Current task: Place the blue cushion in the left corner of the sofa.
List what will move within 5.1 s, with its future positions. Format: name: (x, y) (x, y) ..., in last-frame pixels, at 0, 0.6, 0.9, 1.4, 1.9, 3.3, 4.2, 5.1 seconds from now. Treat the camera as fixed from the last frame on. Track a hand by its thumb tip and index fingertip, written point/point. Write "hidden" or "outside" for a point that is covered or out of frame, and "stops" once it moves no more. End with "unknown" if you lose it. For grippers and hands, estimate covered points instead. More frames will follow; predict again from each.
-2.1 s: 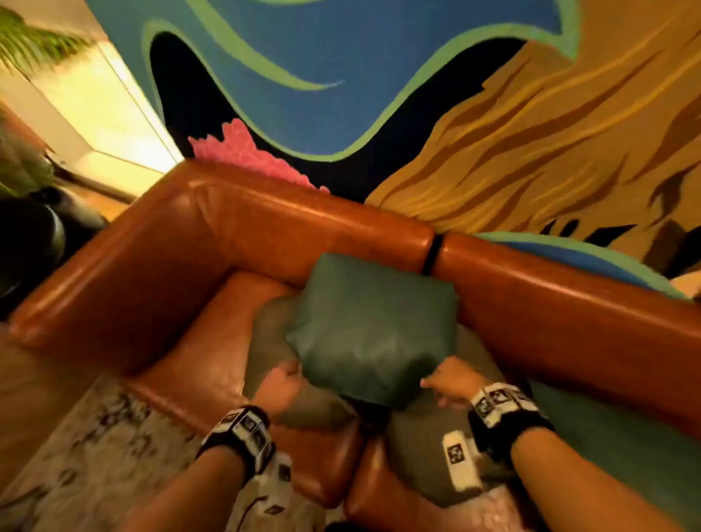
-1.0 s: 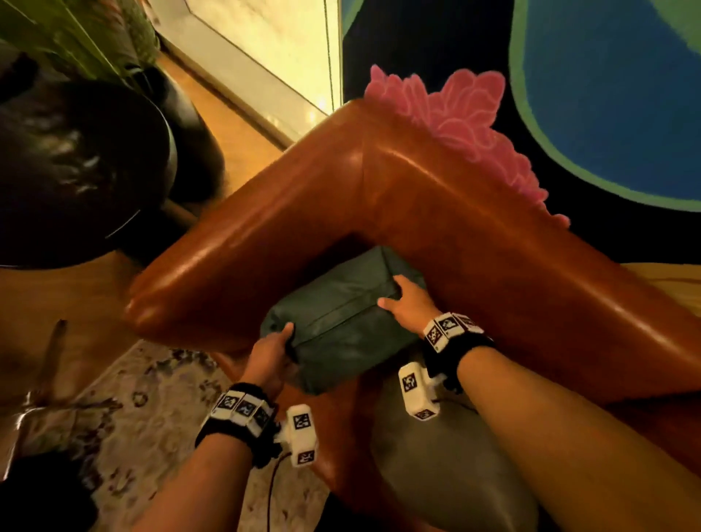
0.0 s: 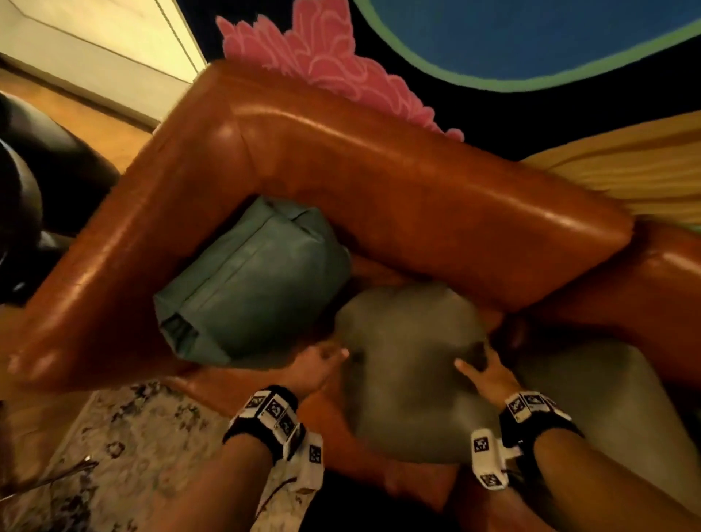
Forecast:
gray cushion: (411, 371) (470, 353) (462, 345) (453, 323) (445, 322) (468, 363) (399, 377) (400, 284)
gray cushion: (613, 411) (613, 411) (613, 411) (613, 411) (613, 411) (633, 449) (669, 425) (663, 420)
left hand: (347, 349)/(351, 345) (418, 344)/(434, 351) (412, 368)/(425, 376) (416, 274)/(407, 264) (384, 272)/(392, 271) (586, 408)/(545, 402) (475, 468)/(505, 411) (488, 305)/(490, 294)
right hand: (455, 364)/(478, 341) (456, 437)/(463, 424) (542, 306)/(548, 289) (530, 328)/(525, 327) (519, 348)/(520, 328) (607, 529)/(588, 516) outside outside

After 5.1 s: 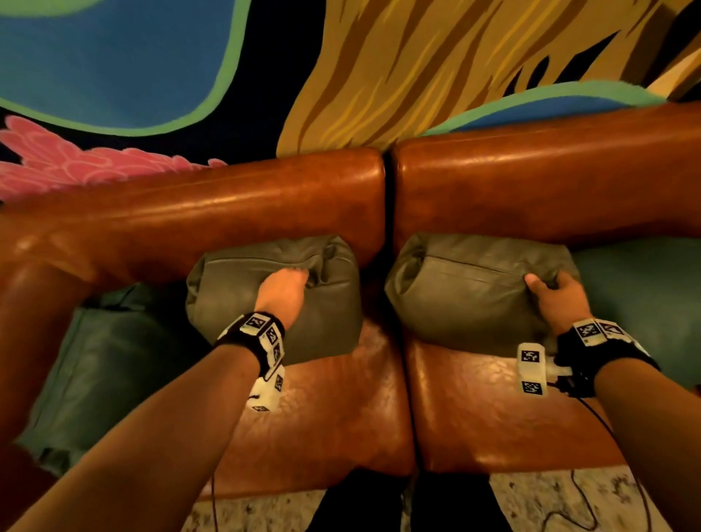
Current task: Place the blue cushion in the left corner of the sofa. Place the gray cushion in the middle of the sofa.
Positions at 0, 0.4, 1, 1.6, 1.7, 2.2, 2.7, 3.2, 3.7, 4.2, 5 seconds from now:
gray cushion: (274, 298) (273, 302) (290, 301) stops
gray cushion: (480, 293) (471, 287) (495, 277) (544, 269) (544, 269) (544, 269) (544, 269) (546, 266) (578, 270) (591, 272) hidden
blue-green cushion: (646, 302) (646, 302) (646, 302) (646, 302) (633, 312) outside outside outside outside outside hidden
left hand: (298, 283)/(303, 272) (300, 290)/(304, 271) (438, 289)/(428, 260) (633, 373)/(611, 378) (668, 387)/(640, 386) outside/(673, 243) outside (510, 236)/(495, 222) (499, 254)/(496, 253) (522, 281)/(516, 268) (12, 490)/(31, 473)
right hand: (521, 272)/(533, 278) (526, 255)/(520, 253) (583, 263)/(583, 257) outside outside outside outside (607, 277)/(595, 256) (632, 255)/(628, 261) (625, 267)/(612, 249) (98, 354)/(97, 340)

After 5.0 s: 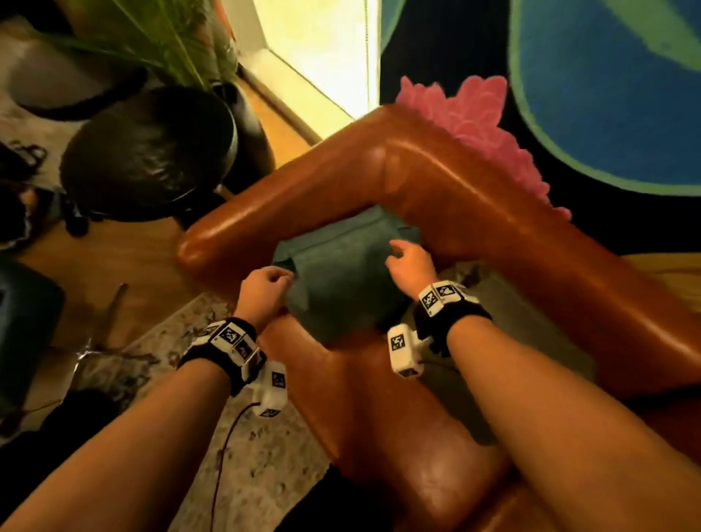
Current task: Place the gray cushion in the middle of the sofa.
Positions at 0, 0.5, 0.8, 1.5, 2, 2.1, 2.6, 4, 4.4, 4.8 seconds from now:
blue-green cushion: (345, 274) (347, 289) (352, 286) (346, 300) (348, 290) (353, 290) (352, 289) (354, 280) (370, 261) (357, 269)
left hand: (286, 280)/(296, 280) (320, 261)/(317, 273) (322, 279)/(313, 291) (298, 316)/(293, 314) (267, 292)/(269, 294) (275, 286)/(269, 293) (264, 277)/(252, 306) (234, 268)/(249, 287) (273, 251)/(285, 277) (271, 256)/(273, 276)
right hand: (390, 260)/(390, 248) (356, 247)/(382, 250) (377, 252)/(397, 250) (370, 271)/(388, 253) (405, 231)/(409, 214) (411, 229)/(416, 212) (333, 267)/(337, 244) (392, 191)/(406, 189) (262, 297)/(255, 279) (405, 188)/(430, 188)

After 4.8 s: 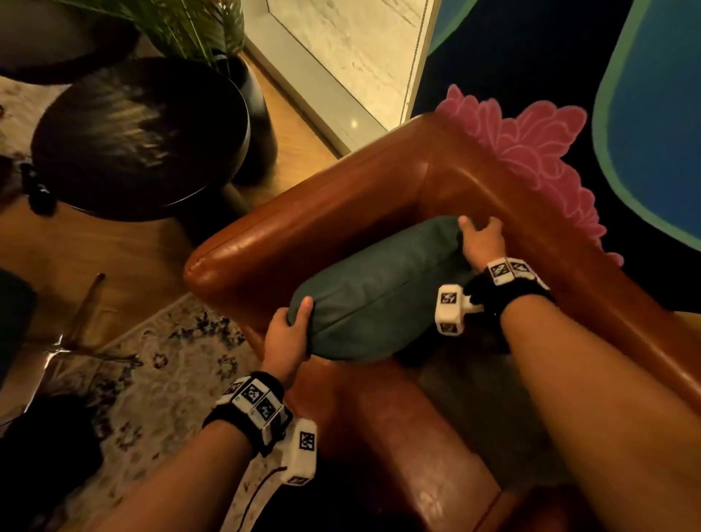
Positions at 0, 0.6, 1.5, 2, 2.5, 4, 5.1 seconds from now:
blue-green cushion: (378, 291) (404, 278) (376, 298) (371, 312) (365, 304) (373, 289) (378, 306)
left hand: (308, 295)/(306, 315) (307, 286)/(305, 300) (313, 255)/(314, 290) (269, 320)/(269, 334) (257, 283)/(265, 304) (278, 308)/(265, 288) (309, 280)/(306, 307)
right hand: (460, 224)/(483, 223) (315, 317)/(301, 290) (376, 289)/(392, 221) (453, 264)/(463, 257) (468, 249)/(471, 249) (465, 250)/(466, 259) (437, 260)/(459, 256)

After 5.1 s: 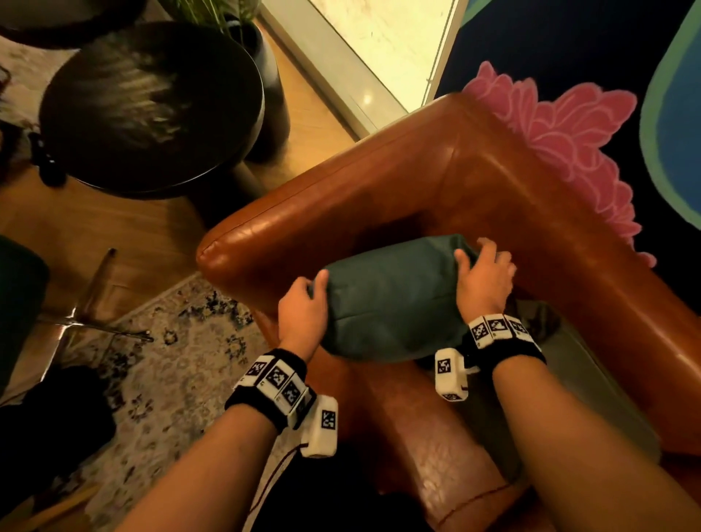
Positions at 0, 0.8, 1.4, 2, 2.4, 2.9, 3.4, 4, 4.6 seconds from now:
blue-green cushion: (394, 298) (376, 312) (393, 302) (385, 296) (395, 291) (375, 296) (386, 286) (389, 296) (384, 296)
left hand: (325, 270)/(321, 297) (288, 345)/(277, 353) (335, 295)/(335, 302) (358, 280)/(368, 271) (352, 277)/(350, 269) (286, 321)/(290, 327) (291, 336)/(298, 332) (316, 329)/(315, 324) (308, 338)/(310, 331)
right hand: (459, 254)/(481, 250) (404, 221)/(428, 246) (441, 352)/(442, 356) (394, 356)/(406, 342) (387, 342)/(388, 331) (377, 305)/(373, 274) (488, 223)/(489, 226) (451, 242)/(460, 220) (471, 243)/(485, 252)

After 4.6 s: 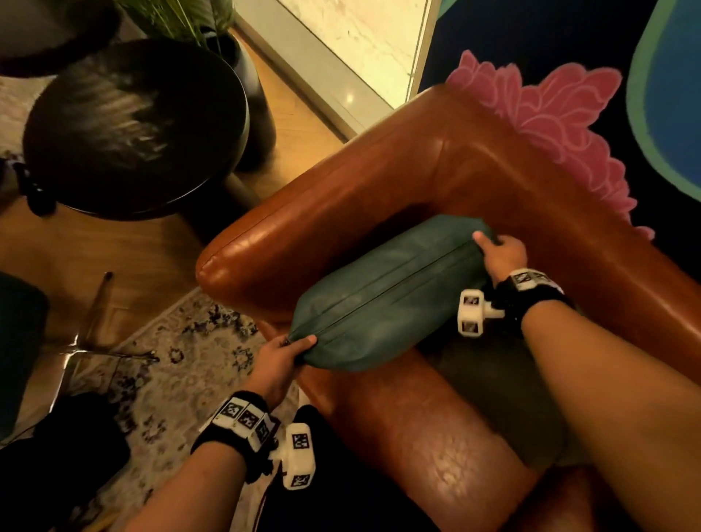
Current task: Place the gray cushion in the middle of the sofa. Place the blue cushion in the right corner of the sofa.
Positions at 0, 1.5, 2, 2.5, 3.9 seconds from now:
blue-green cushion: (389, 294) (423, 295) stops
gray cushion: (509, 395) (529, 418) (532, 445) (532, 473) (641, 480)
left hand: (316, 344)/(317, 337) (532, 407)/(518, 391) (539, 407)/(522, 381) (558, 464)/(530, 429) (616, 374)/(574, 383)
right hand: (470, 233)/(484, 240) (590, 482)/(595, 482) (605, 524)/(599, 518) outside outside

